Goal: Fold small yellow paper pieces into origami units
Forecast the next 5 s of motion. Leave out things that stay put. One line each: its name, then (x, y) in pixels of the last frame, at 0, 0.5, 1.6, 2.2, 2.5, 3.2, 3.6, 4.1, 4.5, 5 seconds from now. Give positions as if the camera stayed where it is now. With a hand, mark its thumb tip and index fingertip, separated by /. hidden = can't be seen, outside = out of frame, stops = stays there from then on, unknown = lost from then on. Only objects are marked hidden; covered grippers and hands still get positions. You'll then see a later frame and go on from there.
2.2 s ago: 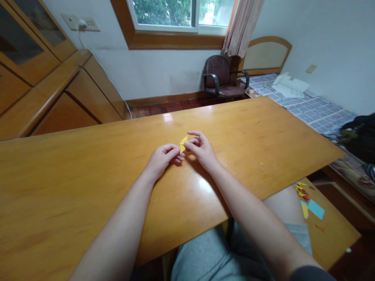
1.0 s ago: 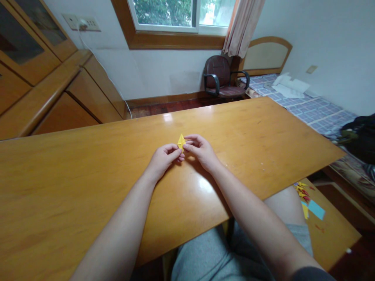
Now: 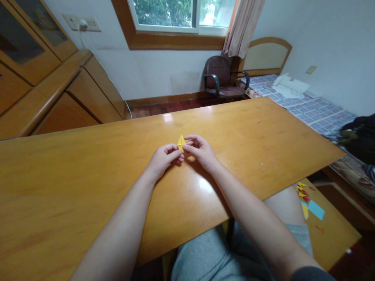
left hand: (184, 152)/(180, 155) (186, 152)/(182, 155) (187, 153)/(182, 157) (186, 153)/(181, 157) (186, 152)/(181, 156) (186, 152)/(182, 156) (186, 152)/(182, 157) (184, 149)/(181, 153) (179, 146)/(179, 150) (182, 148)/(181, 152)
right hand: (184, 148)/(186, 140) (184, 147)/(186, 139) (184, 147)/(187, 138) (185, 146)/(187, 137) (185, 145)/(188, 136) (185, 146)/(189, 136) (186, 144)/(190, 135) (187, 142)/(192, 133) stops

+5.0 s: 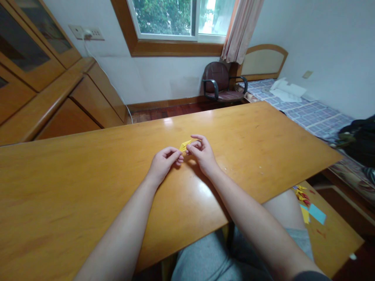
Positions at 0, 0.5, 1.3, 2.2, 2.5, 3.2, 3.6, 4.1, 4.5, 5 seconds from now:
folded yellow origami paper: (185, 147) (184, 147) (180, 149) (179, 151) stops
left hand: (182, 153)/(181, 156) (181, 152)/(181, 156) (177, 150)/(176, 152) (174, 149)/(174, 153) (173, 146)/(174, 153) (180, 152)/(176, 156) (181, 152)/(179, 156) (181, 152)/(180, 154) (180, 152)/(180, 155) (180, 153)/(181, 158)
right hand: (188, 146)/(192, 139) (188, 146)/(193, 138) (182, 153)/(182, 147) (181, 155)/(181, 149) (181, 155)/(181, 149) (182, 152)/(183, 149) (183, 152)/(183, 151) (183, 152)/(184, 152) (182, 152)/(184, 153) (183, 153)/(184, 156)

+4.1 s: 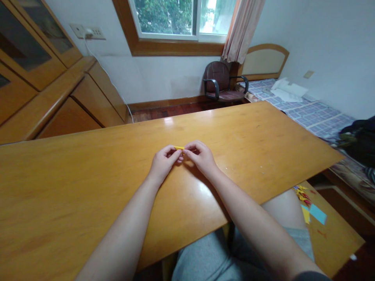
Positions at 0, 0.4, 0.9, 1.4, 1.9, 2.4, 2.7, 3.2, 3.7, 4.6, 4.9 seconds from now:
right hand: (184, 151)/(185, 152) (184, 151)/(185, 152) (185, 153)/(185, 155) (185, 153)/(185, 155) (184, 154)/(184, 157) (184, 156)/(184, 158) (184, 156)/(184, 160) (185, 155)/(184, 157) (185, 151)/(188, 153) stops

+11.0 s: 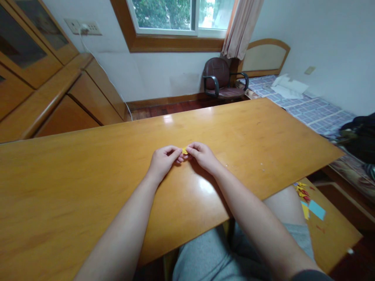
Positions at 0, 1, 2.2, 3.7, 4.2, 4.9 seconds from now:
right hand: (184, 149)/(186, 152) (186, 149)/(190, 153) (188, 147)/(190, 151) (191, 142)/(192, 146) (192, 142)/(193, 146) (194, 141)/(194, 145)

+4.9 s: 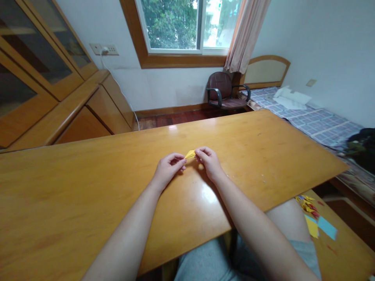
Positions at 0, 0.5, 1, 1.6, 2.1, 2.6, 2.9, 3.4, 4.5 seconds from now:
right hand: (196, 151)/(196, 154) (195, 152)/(195, 155) (194, 152)/(194, 156) (190, 156)/(191, 159) (191, 155)/(191, 158) (190, 156)/(191, 158) (190, 157)/(190, 159) (189, 157)/(189, 160) (192, 155)/(191, 159)

